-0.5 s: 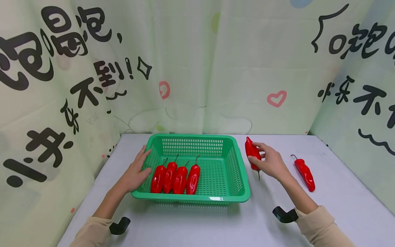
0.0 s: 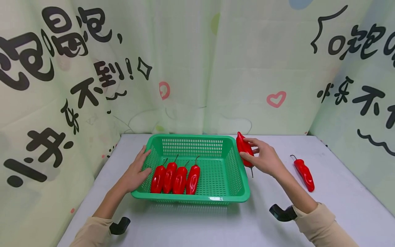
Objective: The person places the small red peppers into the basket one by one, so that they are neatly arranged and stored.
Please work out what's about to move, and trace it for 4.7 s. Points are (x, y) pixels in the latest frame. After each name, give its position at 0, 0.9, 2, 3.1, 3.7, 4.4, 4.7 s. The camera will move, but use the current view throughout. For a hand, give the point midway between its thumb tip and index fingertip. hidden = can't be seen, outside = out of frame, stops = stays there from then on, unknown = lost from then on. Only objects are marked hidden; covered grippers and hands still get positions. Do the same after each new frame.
small red pepper: (245, 150) (219, 162) (207, 180) (205, 176) stops
right hand: (248, 147) (221, 160) (210, 178) (215, 169) (226, 166) (241, 162) (248, 162)

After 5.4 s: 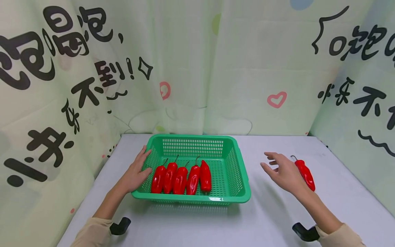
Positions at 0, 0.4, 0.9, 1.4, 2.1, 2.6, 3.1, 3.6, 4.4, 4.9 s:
small red pepper: (306, 174) (306, 174) (306, 174) (306, 174) (305, 175) (304, 176) (300, 175) (299, 175) (296, 171) (292, 171)
right hand: (267, 159) (275, 158) (284, 157) (292, 158) (300, 162) (302, 166) (298, 168) (297, 167) (293, 164) (289, 163)

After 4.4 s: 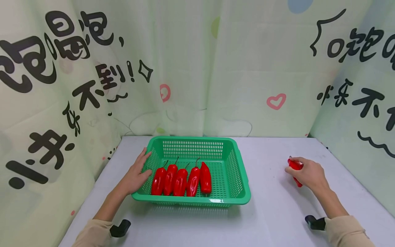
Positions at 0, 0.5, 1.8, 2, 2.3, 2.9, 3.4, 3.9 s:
small red pepper: (296, 172) (292, 172) (266, 166) (262, 165) (258, 165) (246, 166) (235, 169) (228, 171)
right hand: (293, 166) (289, 164) (264, 156) (260, 155) (256, 155) (242, 157) (231, 161) (227, 163)

